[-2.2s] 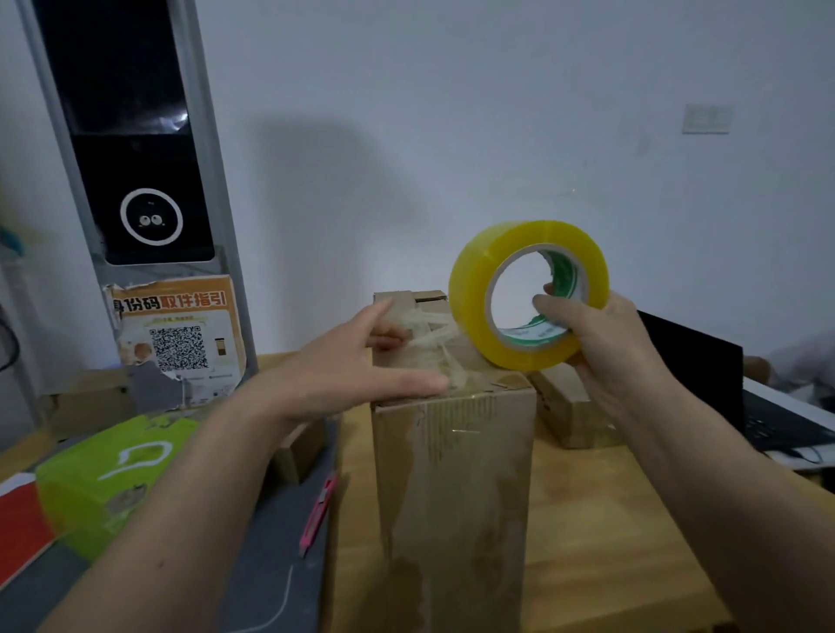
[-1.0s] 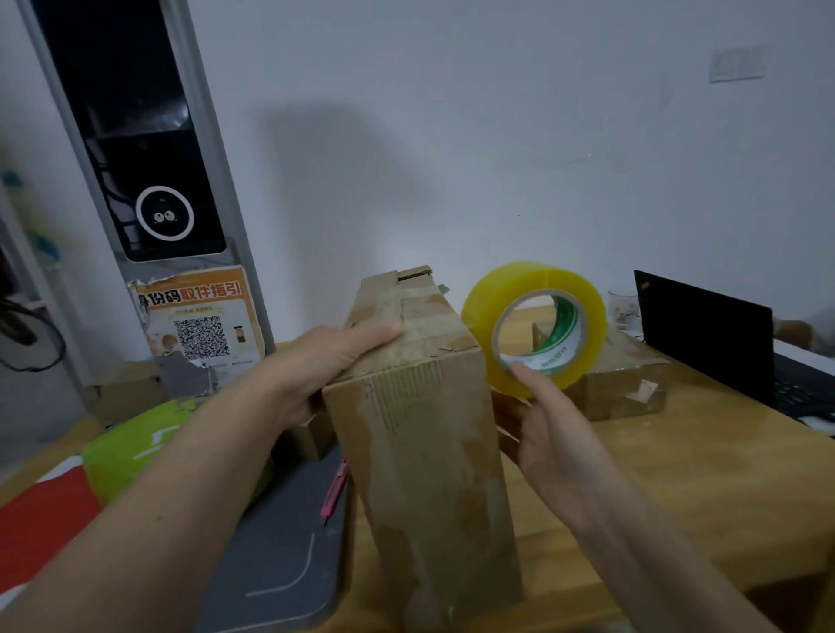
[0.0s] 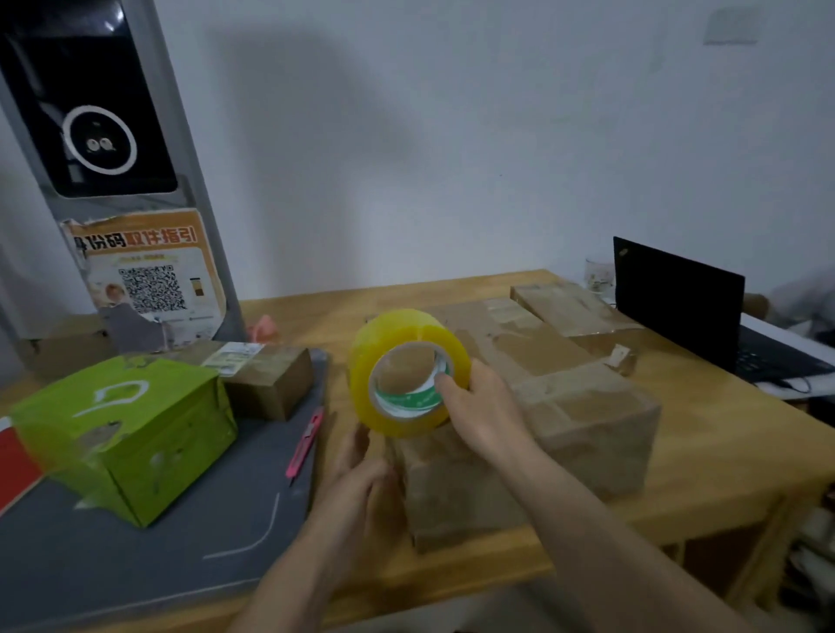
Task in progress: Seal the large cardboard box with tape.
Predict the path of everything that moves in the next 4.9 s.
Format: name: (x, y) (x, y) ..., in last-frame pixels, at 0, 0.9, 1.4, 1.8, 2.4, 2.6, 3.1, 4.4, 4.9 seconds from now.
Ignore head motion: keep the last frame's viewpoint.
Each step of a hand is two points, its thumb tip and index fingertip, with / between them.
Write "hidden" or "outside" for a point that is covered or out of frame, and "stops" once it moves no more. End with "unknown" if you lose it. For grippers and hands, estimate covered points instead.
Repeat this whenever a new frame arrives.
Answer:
large brown cardboard box: (522, 411) (500, 416) stops
yellowish roll of packing tape: (408, 372) (461, 362) (455, 363) (453, 363) (424, 373) (424, 373) (424, 373) (456, 362) (456, 362)
pink utility knife: (304, 445) (310, 431) (313, 425) (305, 441) (309, 430) (317, 417) (326, 479) (346, 459) (340, 429)
left hand: (404, 454)/(377, 405) (353, 412)/(333, 397) (306, 432)/(304, 444) (297, 427)/(329, 447) (320, 415)/(327, 407) (326, 414)/(322, 399) (327, 504)/(341, 506) (340, 461)/(347, 486) (337, 424)/(343, 451)
right hand: (436, 362)/(440, 371) (480, 364)/(500, 347) (485, 353)/(508, 332) (491, 348)/(517, 326) (444, 374)/(454, 344) (339, 445)/(345, 418) (345, 459)/(341, 455) (469, 361)/(468, 362) (468, 358)/(470, 355)

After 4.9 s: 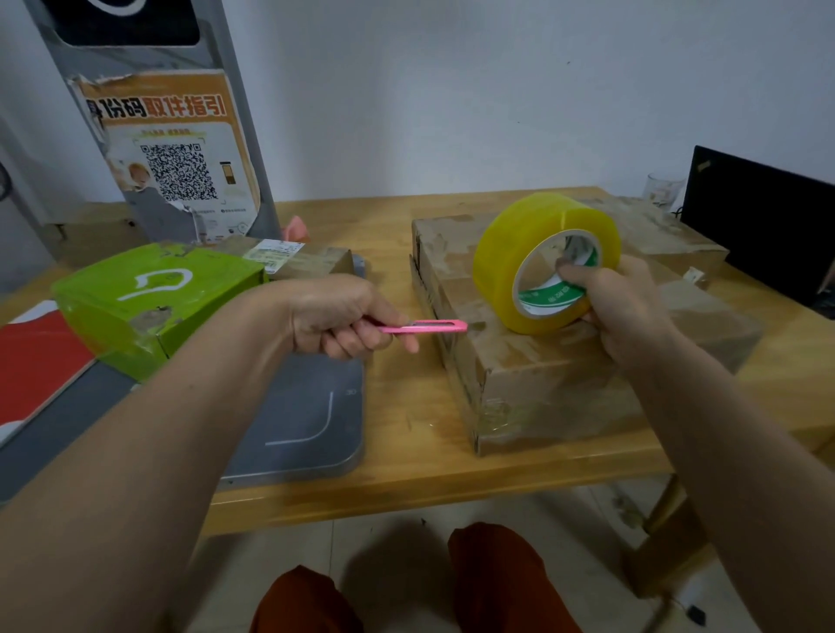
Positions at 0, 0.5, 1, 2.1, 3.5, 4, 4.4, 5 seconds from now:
large brown cardboard box: (569, 333) (569, 333) (569, 333) (569, 333) (581, 340) (604, 357) (605, 357) (551, 343)
yellowish roll of packing tape: (547, 264) (548, 264) (549, 265) (595, 255) (730, 260) (660, 271) (616, 323) (653, 294)
pink utility knife: (415, 328) (436, 325) (415, 346) (314, 388) stops
left hand: (403, 324)/(412, 352) (426, 325)/(438, 348) (399, 345)/(417, 371) (528, 366)/(493, 298) (502, 340)/(512, 346) (459, 311)/(425, 303) (442, 317)/(438, 257) (435, 387)/(406, 337)
right hand: (549, 264)/(554, 260) (553, 263)/(554, 259) (552, 264)/(555, 260) (602, 251)/(610, 242) (722, 245)/(722, 257) (647, 246)/(647, 267) (622, 287)/(618, 318) (664, 261)/(653, 280)

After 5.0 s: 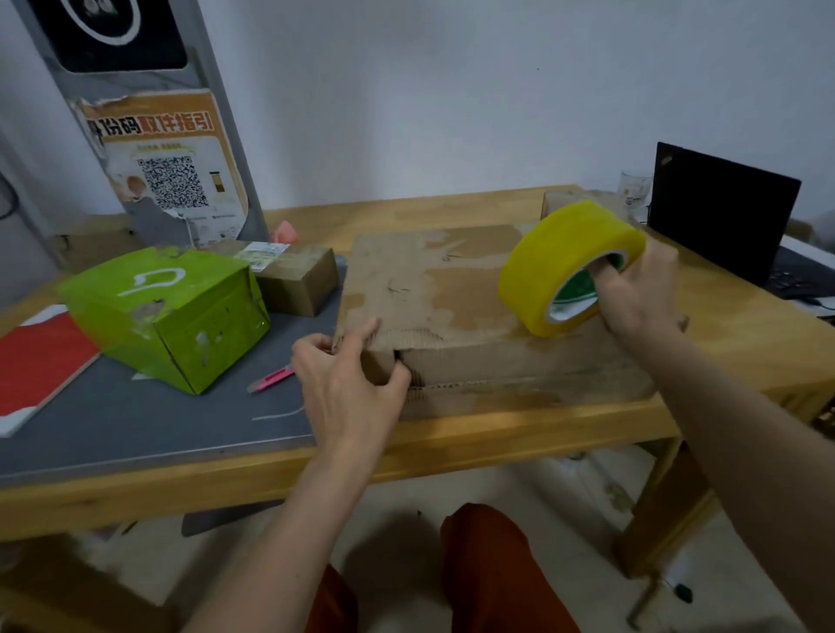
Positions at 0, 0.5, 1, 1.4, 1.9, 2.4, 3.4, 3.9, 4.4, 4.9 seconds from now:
large brown cardboard box: (502, 320) (518, 308) stops
yellowish roll of packing tape: (571, 268) (511, 296) (512, 296) (513, 290) (510, 294) (516, 306) (472, 386) (449, 426) (431, 461) (418, 437)
left hand: (401, 362)/(373, 318) (454, 386)/(443, 362) (464, 366)/(434, 357) (431, 364)/(442, 372) (420, 364)/(406, 361) (442, 359)/(461, 349) (409, 418)/(424, 411) (374, 400)/(391, 403) (384, 389)/(388, 403) (391, 345)/(393, 355)
right hand: (587, 241)/(585, 259) (525, 279)/(528, 300) (523, 274)/(525, 296) (523, 265)/(529, 293) (519, 271)/(524, 296) (523, 294)/(516, 290) (471, 411)/(484, 335) (457, 461)/(463, 394) (424, 562)/(416, 470) (373, 479)/(399, 477)

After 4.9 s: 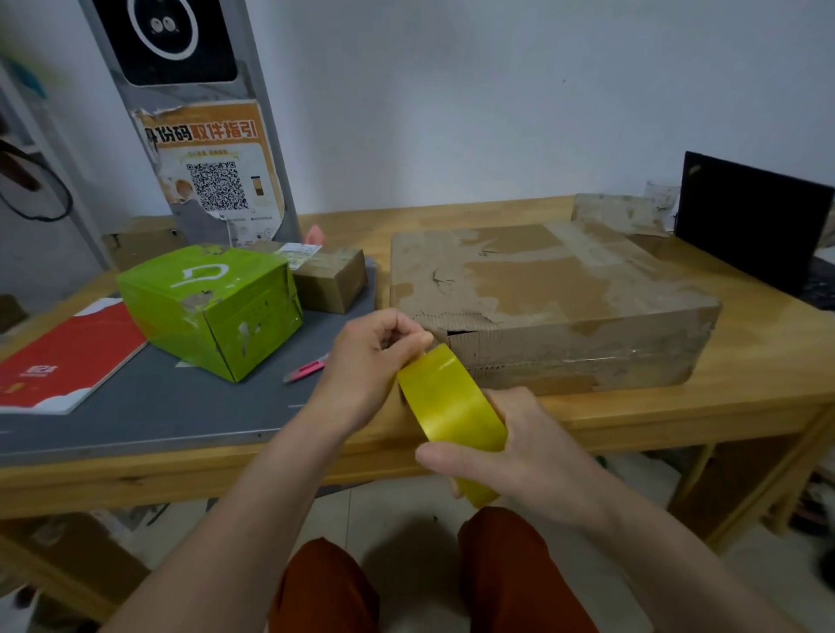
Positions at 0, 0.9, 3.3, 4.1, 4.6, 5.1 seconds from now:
yellowish roll of packing tape: (454, 420) (471, 433) (456, 263) (464, 276) (462, 275) (455, 279)
left hand: (426, 336)/(428, 344) (447, 292)/(443, 297) (448, 255)/(393, 229) (421, 290)/(453, 296) (439, 283)/(453, 266) (437, 361)/(451, 287)
right hand: (416, 451)/(440, 452) (445, 419)/(432, 451) (459, 207)/(439, 225) (464, 214)/(437, 246) (463, 213)/(433, 244) (455, 213)/(423, 248)

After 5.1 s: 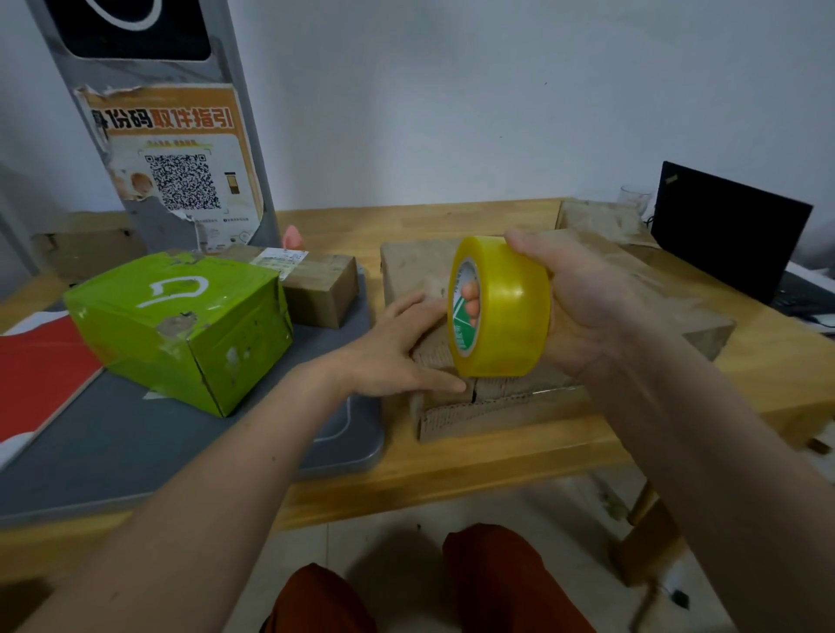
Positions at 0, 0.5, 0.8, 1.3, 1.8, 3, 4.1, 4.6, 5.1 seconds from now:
large brown cardboard box: (545, 329) (545, 329) (545, 329) (545, 329) (545, 329) (545, 329) (545, 329) (540, 327) (531, 312)
yellowish roll of packing tape: (498, 308) (516, 387) (515, 436) (501, 451) (512, 450) (516, 461) (505, 462) (503, 453) (538, 435)
left hand: (466, 393)/(473, 308) (466, 379)/(459, 301) (462, 374)/(458, 308) (486, 354)/(465, 316) (498, 320)/(455, 281) (475, 380)/(488, 326) (471, 381)/(452, 334) (475, 365)/(420, 336) (518, 358)/(427, 319)
right hand: (498, 234)/(461, 272) (515, 304)/(471, 350) (508, 369)/(468, 407) (490, 399)/(463, 430) (514, 393)/(473, 431) (510, 410)/(479, 433) (540, 425)/(507, 446) (652, 340)/(674, 353) (677, 280)/(664, 303)

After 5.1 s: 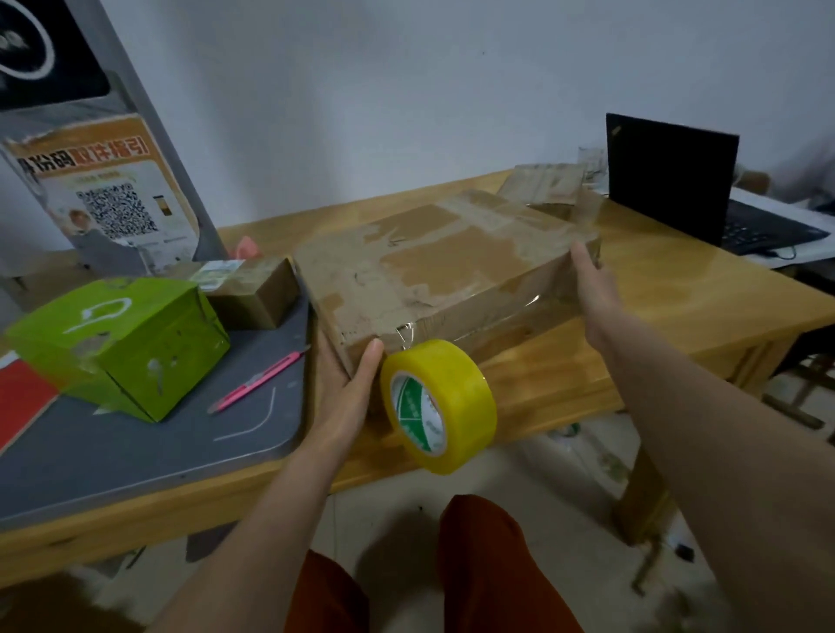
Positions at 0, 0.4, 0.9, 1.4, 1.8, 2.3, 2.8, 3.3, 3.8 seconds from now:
large brown cardboard box: (446, 287) (448, 255) (422, 208) (386, 279) (369, 288) stops
yellowish roll of packing tape: (438, 405) (401, 346) (377, 170) (353, 64) outside (359, 7) (487, 85) (512, 116) (514, 133)
left hand: (387, 333)/(329, 308) (336, 290)/(280, 260) (226, 178)/(219, 149) (265, 162)/(274, 121) (289, 149)/(275, 117) (256, 173)/(286, 115) (241, 175)/(278, 128) (244, 168)/(287, 129) (432, 142)/(406, 142)
right hand: (574, 236)/(585, 260) (567, 173)/(594, 167) (535, 45)/(573, 46) (427, 94)/(429, 118) (301, 11)/outside (403, 72)/outside (527, 105)/(497, 26) (541, 147)/(530, 47) (534, 159)/(534, 83)

